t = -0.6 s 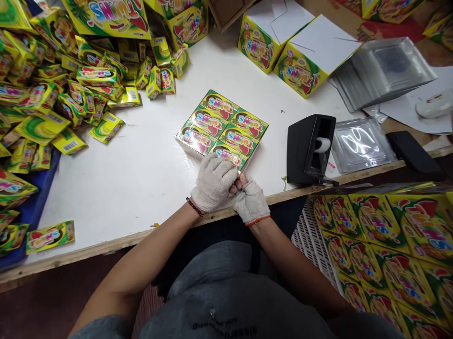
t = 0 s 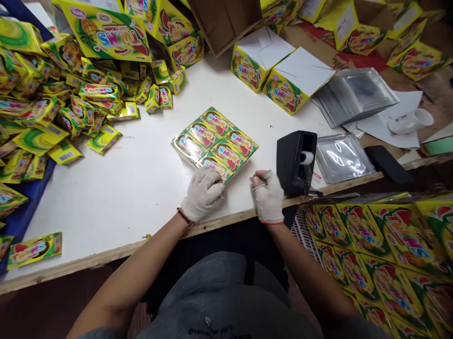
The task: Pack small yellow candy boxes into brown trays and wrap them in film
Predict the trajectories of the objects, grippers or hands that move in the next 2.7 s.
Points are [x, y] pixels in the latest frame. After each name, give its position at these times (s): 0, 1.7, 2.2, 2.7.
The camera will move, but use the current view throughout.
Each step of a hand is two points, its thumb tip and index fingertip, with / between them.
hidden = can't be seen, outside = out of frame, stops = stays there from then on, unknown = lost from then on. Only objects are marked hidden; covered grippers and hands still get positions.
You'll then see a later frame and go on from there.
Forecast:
left hand: [223, 187]/[222, 190] [220, 176]/[222, 178] [220, 175]/[221, 179] [214, 183]/[221, 184]

